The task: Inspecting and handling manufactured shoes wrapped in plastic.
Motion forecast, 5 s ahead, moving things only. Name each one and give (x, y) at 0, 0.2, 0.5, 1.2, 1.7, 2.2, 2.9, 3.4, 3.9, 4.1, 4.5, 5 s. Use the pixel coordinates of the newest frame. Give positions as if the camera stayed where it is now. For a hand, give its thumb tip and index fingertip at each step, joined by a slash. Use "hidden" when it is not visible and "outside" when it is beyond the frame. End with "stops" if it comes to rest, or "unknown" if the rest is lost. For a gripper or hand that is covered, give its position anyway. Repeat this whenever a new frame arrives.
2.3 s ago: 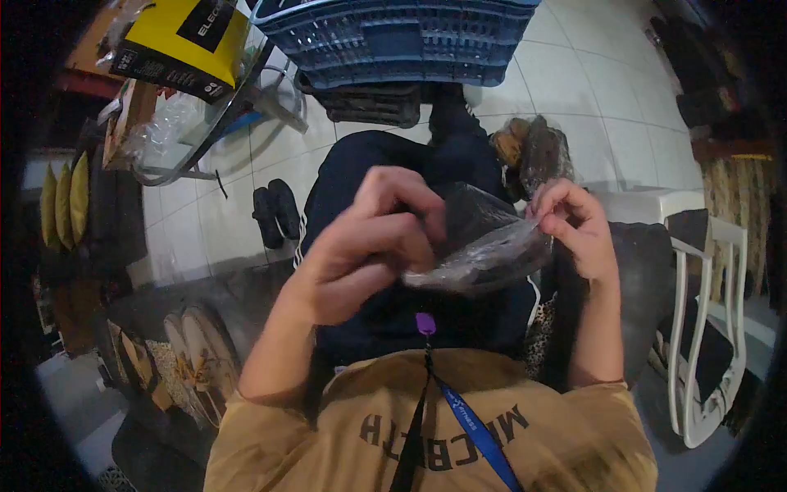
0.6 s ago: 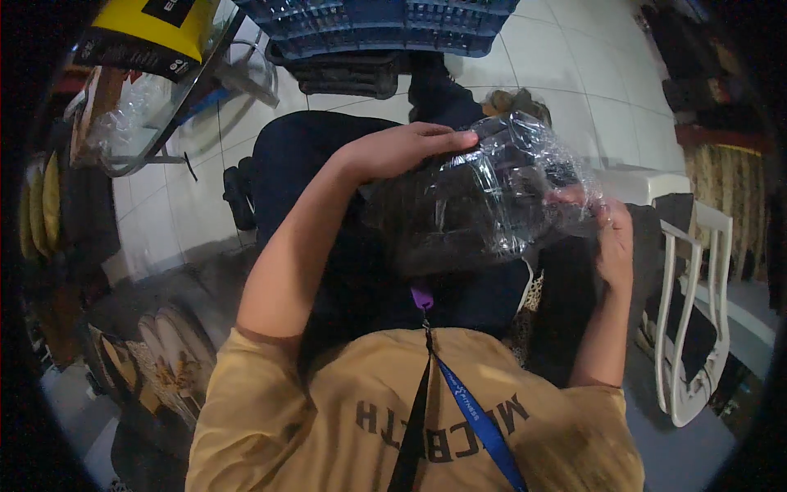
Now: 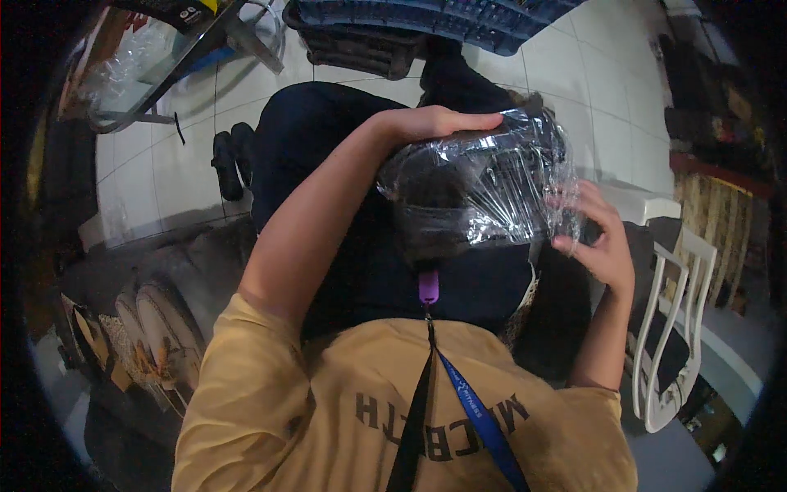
dark shoes in clear plastic bag: (476, 187) (472, 182) (471, 177) (474, 186) (479, 192) (466, 190) (427, 136) (441, 147) (445, 74) (456, 74) (467, 170) (470, 154)
left hand: (496, 123)/(492, 152) (491, 119)/(489, 148) (493, 111)/(490, 147) (488, 126)/(488, 136) (490, 161)/(500, 135) (507, 137)/(506, 132) (422, 158)/(352, 6) (446, 120)/(453, 106) (543, 109)/(533, 88) (545, 109)/(540, 77) (493, 57)/(493, 47) (411, 50)/(436, 49)
right hand: (552, 245)/(552, 201) (546, 238)/(548, 190) (546, 229)/(547, 188) (549, 243)/(538, 205) (550, 243)/(541, 224) (512, 194)/(512, 205) (471, 102)/(467, 87) (485, 152)/(513, 84) (436, 160)/(471, 66) (455, 169)/(485, 80) (417, 181)/(435, 89) (433, 161)/(444, 90)

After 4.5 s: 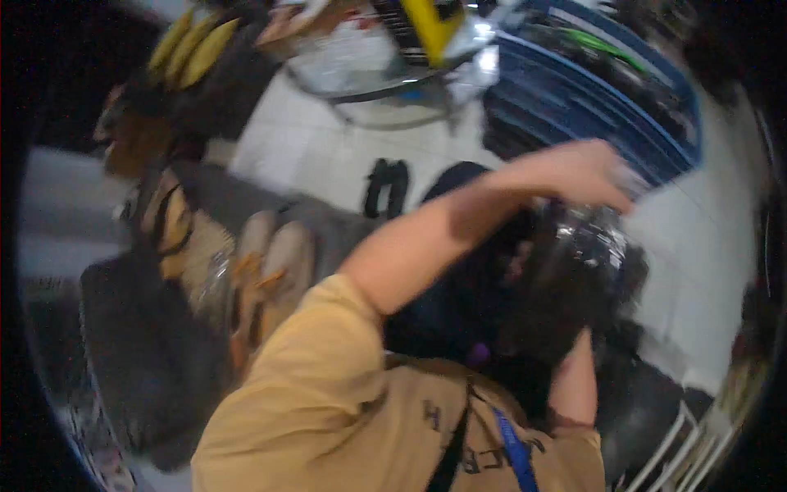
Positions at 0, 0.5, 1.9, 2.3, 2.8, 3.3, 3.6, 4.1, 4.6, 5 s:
dark shoes in clear plastic bag: (568, 283) (580, 272) (572, 235) (553, 114) (442, 160) (423, 175) (433, 171) stops
left hand: (614, 209)/(617, 201) (567, 181)/(582, 187) (572, 189)/(585, 187) (554, 101)/(556, 90) (449, 166)/(450, 157) (402, 173)/(396, 167) (420, 220)/(415, 193) (431, 223)/(441, 214) (492, 186)/(487, 192) (526, 226)/(512, 204)
right hand: (534, 274)/(571, 216) (551, 265)/(576, 219) (591, 213)/(580, 196) (597, 221)/(570, 207) (550, 218)/(534, 211) (525, 241)/(526, 209) (520, 241)/(520, 205) (512, 227)/(515, 204) (495, 231)/(503, 224) (496, 242)/(506, 233)

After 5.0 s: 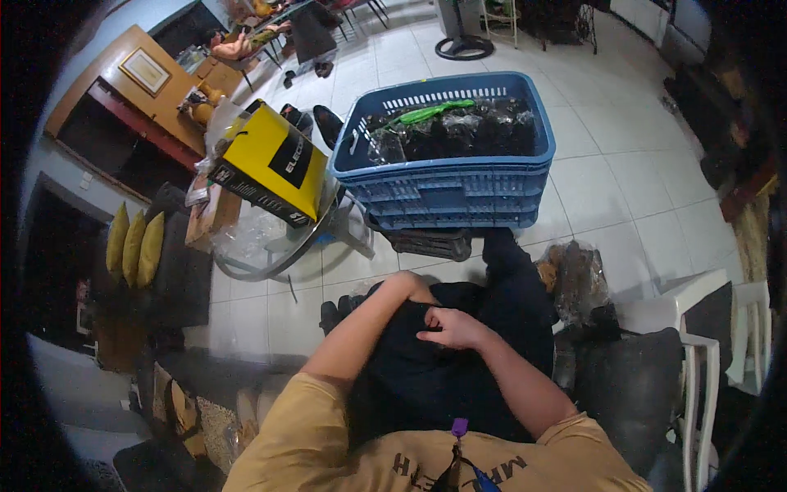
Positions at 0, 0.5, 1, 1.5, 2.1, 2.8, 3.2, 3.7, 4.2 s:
black shoes in knotted plastic bag: (516, 133) (516, 133) (516, 133) (516, 133) (516, 133) (512, 128) (527, 97) (517, 227) (539, 264)
left hand: (442, 307)/(427, 293) (497, 276)/(500, 250) (477, 269)/(476, 247) (481, 276)/(483, 252) (479, 272)/(477, 251) (476, 257)/(479, 238) (444, 177)/(464, 182) (466, 209)/(481, 199) (503, 256)/(499, 217)
right hand: (418, 338)/(427, 323) (438, 340)/(444, 327) (601, 404)/(507, 449) (445, 266)/(339, 332) (521, 140)/(517, 106) (531, 126)/(521, 109) (581, 86)/(582, 75) (565, 256)/(565, 246) (600, 265)/(582, 259)

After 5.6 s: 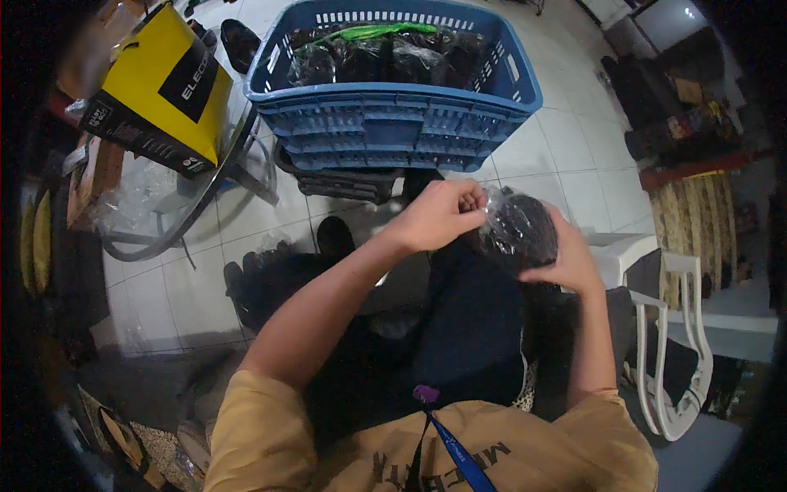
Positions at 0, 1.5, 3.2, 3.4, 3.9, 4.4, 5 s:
black shoes in knotted plastic bag: (516, 234) (505, 242) (478, 226) (480, 239) (491, 234) stops
left hand: (478, 216)/(477, 209) (454, 185)/(458, 184) (432, 194)/(442, 186) (433, 208)/(454, 190) (445, 203)/(468, 183) (440, 203)/(465, 185) (448, 199)/(465, 183)
right hand: (528, 256)/(536, 216) (534, 219)/(527, 205) (470, 268)/(517, 200) (469, 283)/(522, 219) (472, 270)/(537, 224) stops

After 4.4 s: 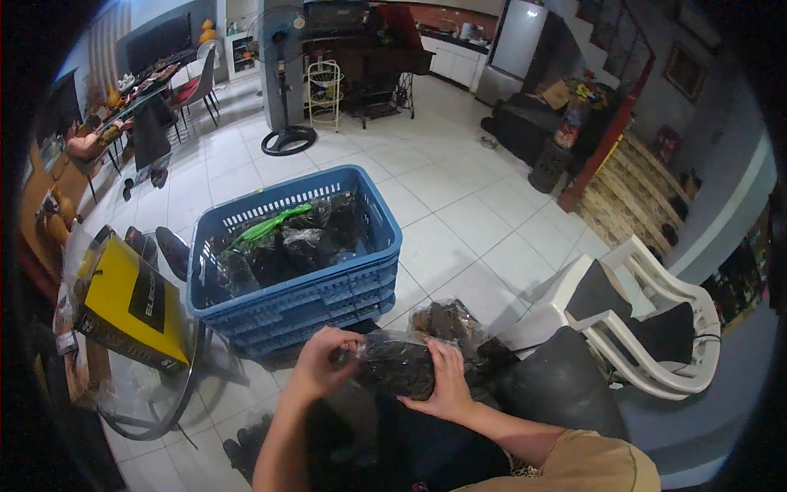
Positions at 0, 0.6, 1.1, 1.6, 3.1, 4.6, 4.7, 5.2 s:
left hand: (350, 359)/(359, 340) (354, 354)/(360, 338) (352, 360)/(358, 340) (357, 359)/(358, 341) (354, 355)/(353, 350) (364, 354)/(361, 348) (365, 354)/(361, 347) (370, 350)/(366, 345)
right hand: (403, 395)/(430, 339) (403, 395)/(429, 339) (403, 396)/(430, 338) (412, 390)/(441, 335) (409, 391)/(441, 336) (429, 341)/(429, 316) (414, 336)/(412, 318) (383, 344)/(376, 337)

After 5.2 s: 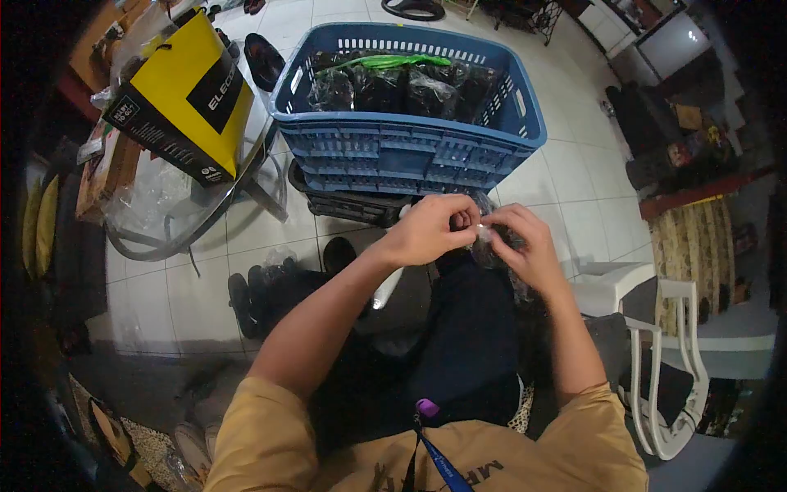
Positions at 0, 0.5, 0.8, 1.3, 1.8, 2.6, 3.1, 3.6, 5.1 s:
black shoes in knotted plastic bag: (494, 246) (482, 244) (458, 242) (444, 245) (427, 257) (420, 245) (414, 243) (419, 237) (410, 234)
left hand: (474, 231)/(470, 224) (471, 237)/(466, 231) (457, 217)/(453, 208) (440, 225)/(433, 215) (438, 233)/(432, 224) (433, 217)/(428, 213) (423, 213)/(416, 210) (431, 208)/(423, 206) (416, 199)/(404, 198)
right hand: (493, 231)/(490, 220) (481, 237)/(481, 223) (458, 220)/(465, 206) (437, 227)/(447, 220) (440, 234)/(448, 224) (441, 224)/(449, 219) (431, 223)/(438, 217) (436, 216)/(443, 212) (431, 221)/(434, 214)

